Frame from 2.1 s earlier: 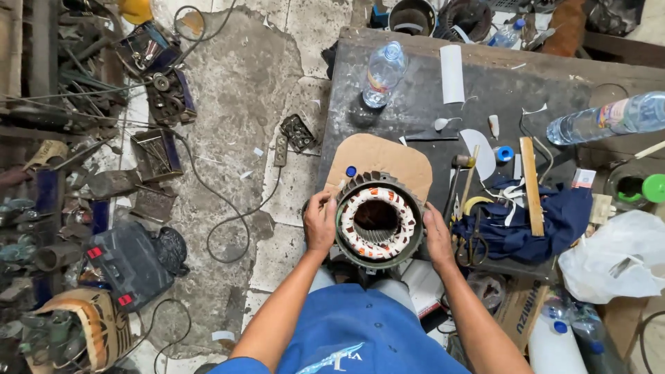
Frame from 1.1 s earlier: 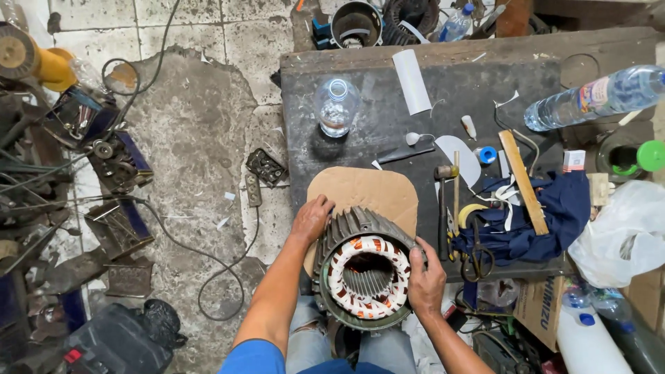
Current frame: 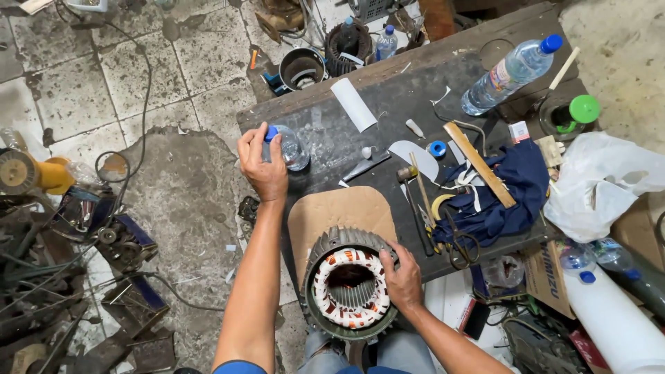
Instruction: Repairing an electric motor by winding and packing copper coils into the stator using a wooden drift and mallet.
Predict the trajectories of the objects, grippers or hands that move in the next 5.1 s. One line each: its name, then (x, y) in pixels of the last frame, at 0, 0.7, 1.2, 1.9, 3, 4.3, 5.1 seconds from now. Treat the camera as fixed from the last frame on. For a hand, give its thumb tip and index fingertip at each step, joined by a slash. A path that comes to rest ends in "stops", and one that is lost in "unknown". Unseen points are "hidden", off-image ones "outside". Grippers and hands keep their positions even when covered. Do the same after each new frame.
small clear plastic water bottle: (288, 149) (288, 149) (289, 149) (289, 149) (291, 148) (330, 115) (322, 122)
blue bottle cap: (270, 133) (270, 133) (269, 132) hidden (274, 139) (326, 98) (324, 98)
left hand: (275, 136)/(265, 125) (278, 136)/(270, 131) (279, 134)/(274, 134) (278, 137)/(278, 130) (284, 136)/(275, 125) (335, 109)/(320, 96) (311, 274)/(309, 265)

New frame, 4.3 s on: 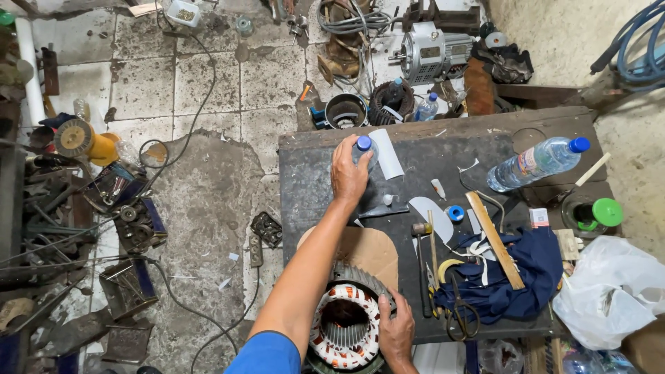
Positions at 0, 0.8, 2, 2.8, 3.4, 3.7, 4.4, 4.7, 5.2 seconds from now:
finned motor stator with copper windings: (348, 322) (343, 323) (341, 319) (340, 309) (333, 285) (320, 278) (303, 263) (299, 258) (301, 238)
left hand: (368, 154)/(358, 139) (307, 299)/(308, 290) (311, 297)/(304, 289) (302, 279)/(300, 279) (291, 250)/(289, 276) (285, 235)/(284, 251) (257, 226)/(264, 225) (259, 223)/(271, 222) (248, 208)/(267, 207)
right hand: (384, 297)/(388, 288) (382, 295)/(387, 289) (389, 294)/(375, 296) (382, 312)/(379, 315) (394, 274)/(392, 275) (359, 262)/(349, 256) (303, 242)/(296, 241) (297, 215)/(299, 220) (290, 190)/(294, 196)

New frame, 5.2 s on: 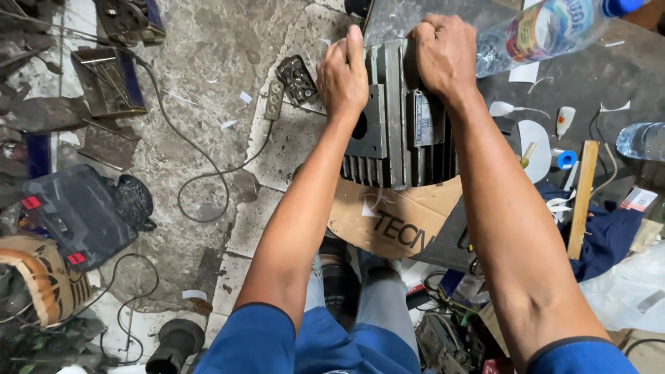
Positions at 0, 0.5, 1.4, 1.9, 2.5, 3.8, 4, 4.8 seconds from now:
finned motor stator with copper windings: (400, 116) (402, 112) (404, 108) (408, 105) stops
left hand: (352, 36)/(364, 49) (412, 43)/(386, 33) (402, 41)/(367, 10) (404, 45)/(378, 11) (409, 46)/(370, 16) (407, 46)/(369, 29) stops
right hand: (423, 33)/(413, 47) (423, 23)/(404, 20) (380, 241)/(381, 219) (341, 223)/(341, 208) (384, 190)/(387, 186) (380, 192)/(386, 179) (394, 164)/(394, 161) (382, 242)/(377, 233)

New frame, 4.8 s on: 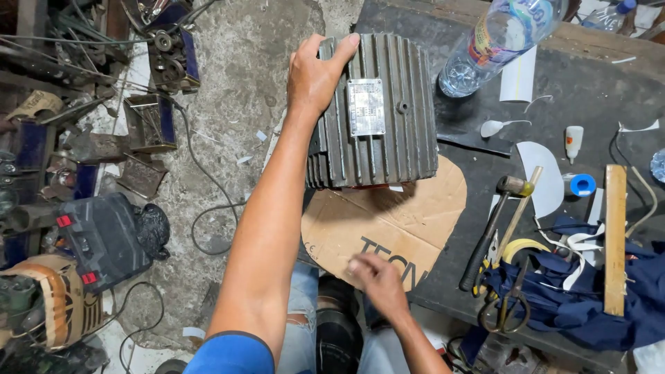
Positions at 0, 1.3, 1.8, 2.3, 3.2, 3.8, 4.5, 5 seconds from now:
finned motor stator with copper windings: (371, 112) (378, 115) (378, 116) (371, 114) (360, 109) (365, 106) (361, 109) (349, 106)
left hand: (353, 43)/(329, 39) (359, 38)/(337, 50) (360, 38)/(339, 49) (352, 36)/(339, 43) (354, 36)/(337, 48) (381, 12)/(343, 45) (404, 21)/(360, 48) (392, 36)/(354, 44)
right hand: (358, 269)/(356, 259) (455, 144)/(456, 138) (581, 161)/(593, 147) (403, 201)/(382, 206) (409, 134)/(391, 133) (419, 128)/(397, 131) (416, 129)/(395, 139) (412, 125)/(391, 137)

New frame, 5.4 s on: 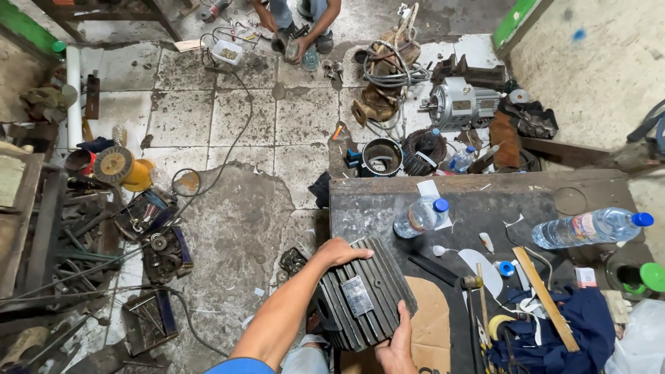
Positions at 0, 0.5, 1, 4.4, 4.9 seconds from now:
finned motor stator with copper windings: (362, 294) (364, 306) (363, 333) outside (415, 360)
left hand: (375, 251)/(344, 257) (372, 268)/(341, 275) (353, 318)/(339, 309) outside (438, 340)/(429, 320)
right hand: (402, 300)/(389, 302) (406, 310)/(392, 310) (409, 325)/(393, 325) outside outside

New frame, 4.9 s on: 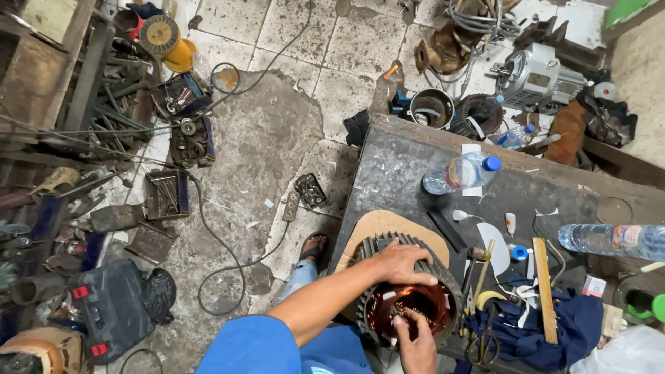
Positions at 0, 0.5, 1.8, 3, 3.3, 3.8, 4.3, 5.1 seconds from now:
finned motor stator with copper windings: (405, 294) (406, 276) (412, 283) stops
left hand: (437, 281)/(431, 265) (424, 224)/(409, 236) (400, 267)/(402, 243) (414, 258)/(403, 247) stops
right hand: (398, 314)/(404, 310) (398, 302)/(416, 281) (429, 273)/(443, 264) (421, 266)/(435, 253) (420, 266)/(432, 251) (419, 262)/(430, 251) (420, 260)/(436, 244) (414, 263)/(434, 242)

